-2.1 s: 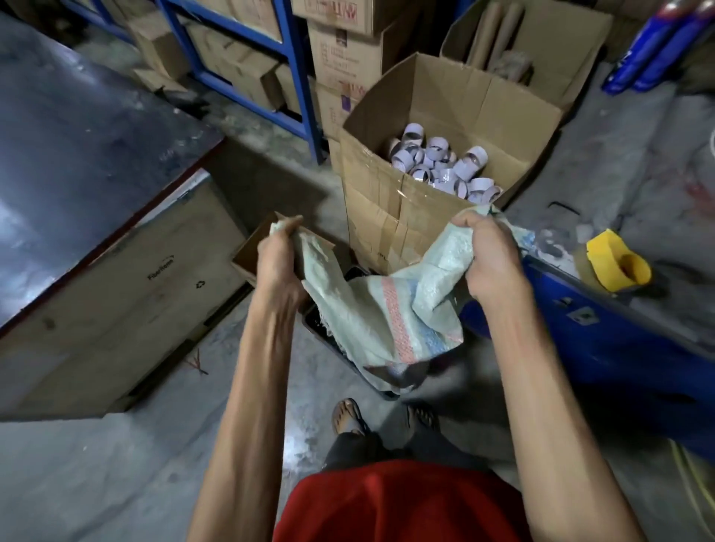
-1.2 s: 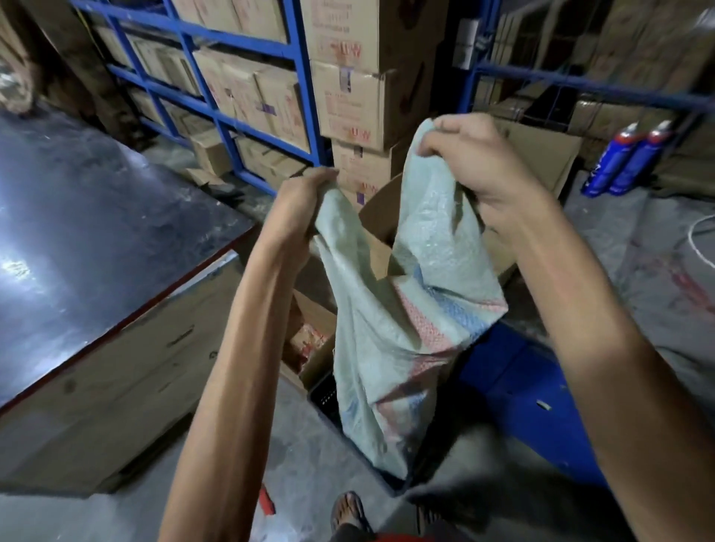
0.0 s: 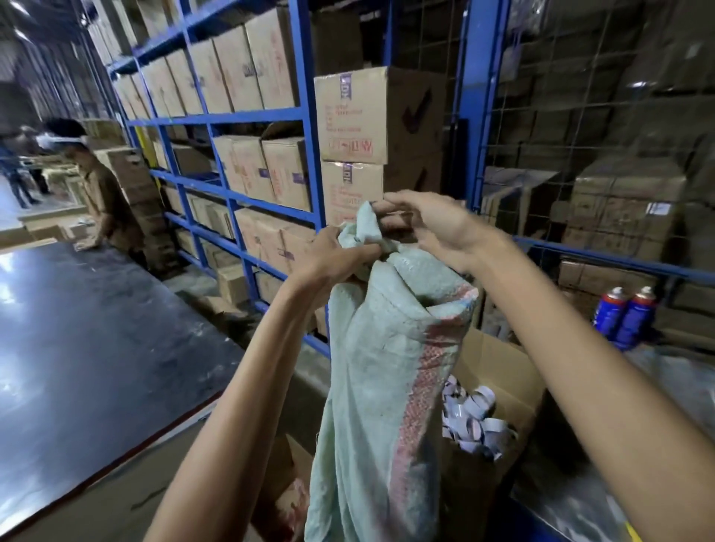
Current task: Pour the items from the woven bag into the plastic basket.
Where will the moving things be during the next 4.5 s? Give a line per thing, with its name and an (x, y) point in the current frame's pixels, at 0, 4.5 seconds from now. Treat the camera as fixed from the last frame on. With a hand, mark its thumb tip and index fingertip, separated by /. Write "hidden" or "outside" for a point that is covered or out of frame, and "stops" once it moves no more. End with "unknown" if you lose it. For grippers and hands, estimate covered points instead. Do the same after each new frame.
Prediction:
pale green striped woven bag: (385, 380) (322, 512)
left hand: (383, 255)/(379, 246) (299, 511)/(304, 507)
right hand: (382, 197)/(368, 218) (325, 536)/(330, 478)

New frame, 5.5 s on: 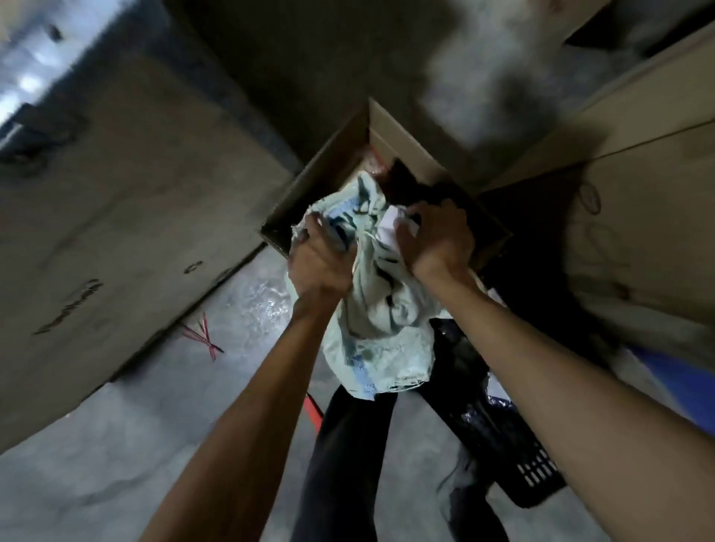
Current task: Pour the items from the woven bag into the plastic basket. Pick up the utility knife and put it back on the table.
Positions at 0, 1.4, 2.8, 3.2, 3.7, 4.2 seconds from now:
pale green striped woven bag: (369, 291) (380, 229) hidden hidden (387, 223) (387, 223)
red utility knife: (314, 412) (314, 412) (303, 408) (252, 535) hidden outside
left hand: (351, 240)/(314, 219) (359, 304)/(352, 275) (293, 447)/(268, 434) outside unknown
right hand: (401, 217)/(413, 211) (391, 335)/(402, 290) (309, 418)/(316, 407) outside/(274, 541) unknown

